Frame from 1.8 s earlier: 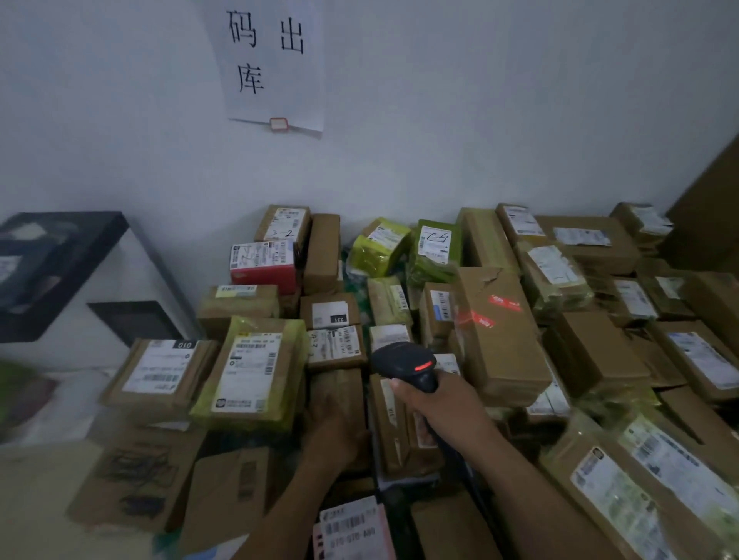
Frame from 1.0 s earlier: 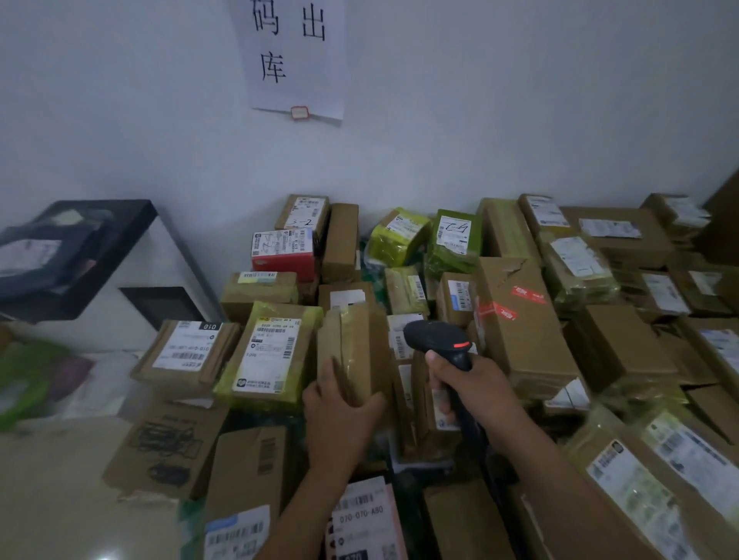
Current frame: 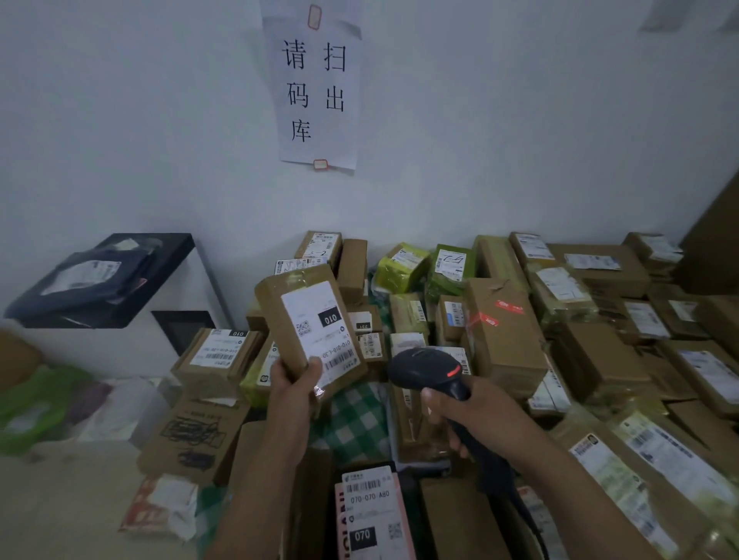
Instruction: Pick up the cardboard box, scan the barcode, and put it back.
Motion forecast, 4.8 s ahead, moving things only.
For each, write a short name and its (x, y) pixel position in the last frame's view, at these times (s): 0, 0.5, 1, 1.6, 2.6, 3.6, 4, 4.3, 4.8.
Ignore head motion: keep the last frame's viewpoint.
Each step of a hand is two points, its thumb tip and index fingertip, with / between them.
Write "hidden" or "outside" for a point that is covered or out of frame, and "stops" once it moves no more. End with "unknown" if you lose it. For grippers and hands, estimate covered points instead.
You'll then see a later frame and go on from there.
black handheld barcode scanner: (441, 387) (439, 397) (464, 368) (472, 317) (463, 316) (480, 313) (452, 340) (444, 349) (443, 347)
cardboard box with 010 label: (312, 329) (310, 334) (354, 321) (449, 340) (451, 323) stops
small cardboard box with 602 label: (371, 346) (371, 346) (371, 346) (371, 346) (352, 352) (406, 295) (330, 320) (325, 330) (332, 334)
left hand: (320, 362)/(300, 343) (317, 367)/(296, 345) (350, 345)/(341, 338) (439, 352)/(440, 367) (385, 362)/(370, 324) (409, 323)/(384, 269) (346, 347)/(296, 307) (341, 357)/(290, 318) (347, 360)/(298, 322)
right hand: (422, 392)/(434, 412) (417, 399)/(433, 427) (444, 368)/(450, 393) (450, 308)/(454, 320) (443, 300)/(444, 328) (472, 290)/(449, 301) (434, 329)/(432, 356) (428, 341)/(428, 377) (428, 338)/(427, 369)

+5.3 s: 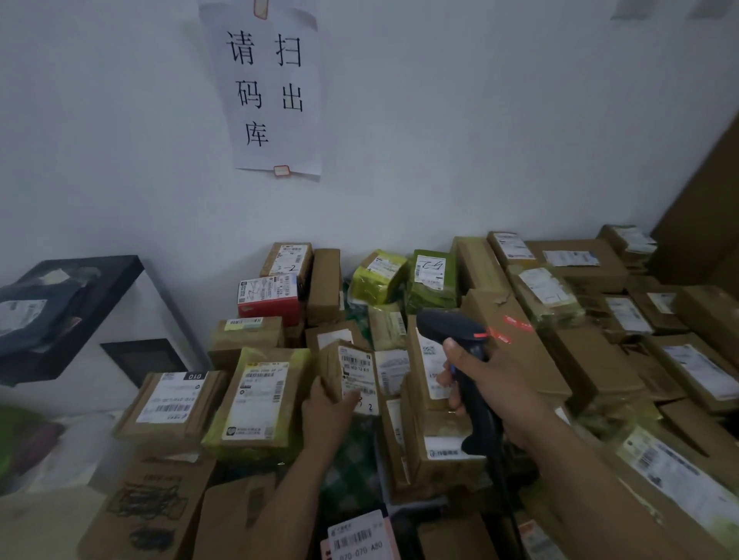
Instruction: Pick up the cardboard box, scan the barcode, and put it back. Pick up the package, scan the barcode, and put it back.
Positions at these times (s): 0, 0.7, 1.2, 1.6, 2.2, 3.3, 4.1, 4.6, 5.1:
black handheld barcode scanner: (464, 352) (462, 349) (465, 350) (471, 352) (449, 347) (466, 339) (451, 366) (406, 390) (411, 416)
small taped cardboard box with 231 label: (335, 337) (335, 337) (335, 337) (335, 337) (340, 336) (369, 304) (356, 354) (312, 389) (256, 392)
left hand: (353, 391)/(325, 376) (387, 393)/(334, 344) (377, 397)/(334, 343) (368, 395)/(363, 349) (348, 355)/(340, 334) (384, 296)/(324, 272) (371, 356)/(313, 324) (322, 388)/(265, 366) (256, 414)/(212, 386)
right hand: (441, 341)/(440, 364) (447, 333)/(442, 367) (449, 333)/(448, 367) (455, 334)/(451, 368) (431, 330)/(432, 362) (448, 328)/(434, 337) (440, 375)/(419, 362) (382, 394)/(372, 387) (389, 417)/(401, 439)

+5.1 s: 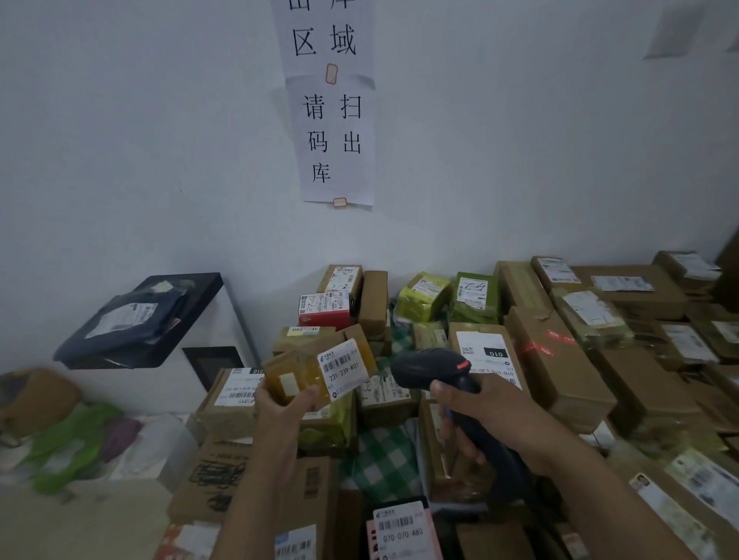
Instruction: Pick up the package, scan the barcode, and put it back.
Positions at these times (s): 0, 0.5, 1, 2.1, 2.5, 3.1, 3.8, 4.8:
black handheld barcode scanner: (448, 390) (444, 388) (482, 343) (488, 331) (503, 327) (527, 359) (482, 401) (513, 406)
cardboard box with 010 label: (487, 361) (487, 361) (487, 361) (487, 361) (487, 361) (471, 337) (396, 435) (389, 443)
small taped cardboard box with 231 label: (322, 371) (326, 371) (358, 359) (392, 354) stops
cardboard box with large white label: (453, 448) (453, 448) (453, 448) (453, 448) (453, 448) (453, 448) (453, 448) (465, 417)
left hand: (322, 388)/(285, 368) (327, 388)/(291, 368) (340, 358)/(314, 331) (394, 381)/(380, 346) (414, 367)/(411, 361) (458, 356)/(437, 338) (390, 461)/(369, 426) (443, 414)/(443, 414)
right hand: (430, 385)/(440, 413) (427, 383)/(437, 417) (460, 326)/(459, 351) (475, 312)/(470, 343) (488, 308)/(482, 341) (507, 350)/(503, 371) (463, 397)/(465, 414) (491, 399)/(492, 421)

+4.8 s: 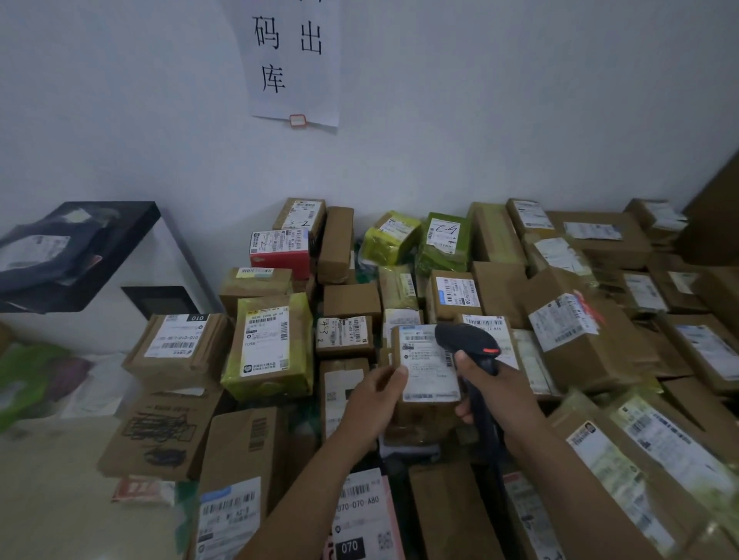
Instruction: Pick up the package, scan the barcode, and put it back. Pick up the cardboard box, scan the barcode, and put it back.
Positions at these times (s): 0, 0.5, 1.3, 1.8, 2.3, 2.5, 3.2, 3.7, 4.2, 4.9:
black handheld barcode scanner: (476, 360) (422, 367) (673, 344) (658, 345) (495, 299) (432, 268) (417, 234) (417, 239) stops
cardboard box with large white label: (425, 369) (345, 369) (352, 393) (352, 393) (352, 393) (352, 393) (352, 393) hidden hidden hidden
long cardboard box with red tape: (577, 329) (577, 329) (577, 329) (603, 310) (408, 281) (358, 279) (347, 304) (340, 311) stops
narrow brown cardboard box: (336, 244) (336, 244) (336, 244) (336, 244) (336, 244) (336, 244) (336, 244) (341, 231) (352, 220) (344, 212)
left hand: (402, 367)/(402, 365) (335, 386)/(304, 360) (563, 347)/(542, 326) (595, 333)/(560, 313) (404, 303)/(369, 280) (367, 294)/(335, 270) (372, 330)/(333, 299) (359, 254)/(325, 244) (342, 222)/(318, 210) (318, 208)/(303, 198)
right hand: (453, 353)/(452, 374) (403, 361)/(403, 377) (660, 320)/(643, 352) (666, 329)/(607, 350) (474, 297)/(472, 312) (412, 270)/(422, 293) (401, 227)/(407, 246) (404, 236)/(405, 253) (405, 232)/(406, 251) (404, 236)/(407, 257)

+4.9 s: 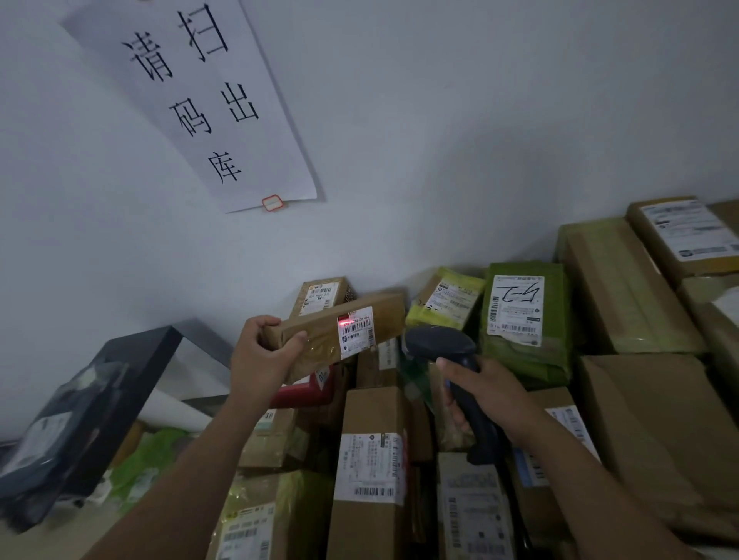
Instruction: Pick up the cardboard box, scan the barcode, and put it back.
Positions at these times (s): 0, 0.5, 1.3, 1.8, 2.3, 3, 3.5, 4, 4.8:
black handheld barcode scanner: (454, 367) (451, 371) (514, 334) (480, 341) (480, 340) (442, 364) (407, 388) (426, 366) (482, 351)
narrow brown cardboard box: (338, 330) (334, 328) (452, 317) stops
narrow taped box with small barcode label: (379, 364) (379, 364) (379, 364) (382, 330) (381, 330) (334, 295) (317, 329) (331, 304) (386, 340)
left hand: (302, 331)/(280, 322) (299, 331)/(274, 323) (449, 354)/(435, 334) (394, 366)/(371, 355) (383, 336)/(364, 333) (320, 355)/(299, 297) (287, 390)/(274, 323) (320, 363)/(288, 309) (393, 354)/(376, 350)
right hand: (434, 359)/(445, 393) (430, 363)/(443, 394) (500, 318)/(486, 345) (462, 332)/(455, 351) (461, 331)/(458, 352) (417, 371)/(436, 397) (379, 397)/(400, 415) (399, 368)/(421, 403) (464, 343)/(465, 372)

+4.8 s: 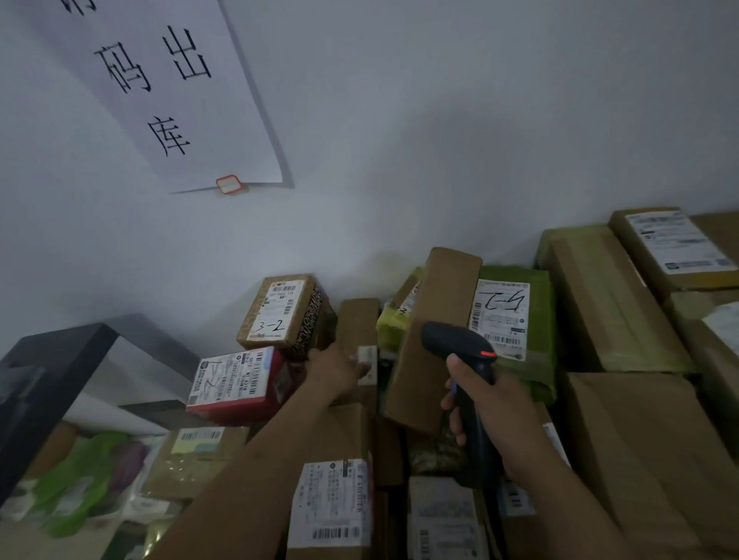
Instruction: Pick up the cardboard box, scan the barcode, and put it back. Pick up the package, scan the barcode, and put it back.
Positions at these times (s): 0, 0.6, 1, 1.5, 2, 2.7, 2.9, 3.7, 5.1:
black handheld barcode scanner: (466, 367) (475, 366) (469, 367) (431, 389) hidden hidden hidden hidden hidden
narrow brown cardboard box: (432, 335) (426, 322) (346, 332) stops
narrow taped box with small barcode label: (357, 346) (351, 326) hidden hidden hidden hidden hidden hidden hidden
left hand: (363, 362)/(345, 355) (399, 350)/(384, 338) (331, 348)/(324, 354) (327, 369)/(314, 345) outside outside outside unknown
right hand: (447, 358)/(446, 390) (462, 354)/(452, 386) (454, 358)/(449, 389) (399, 385)/(416, 425) unknown

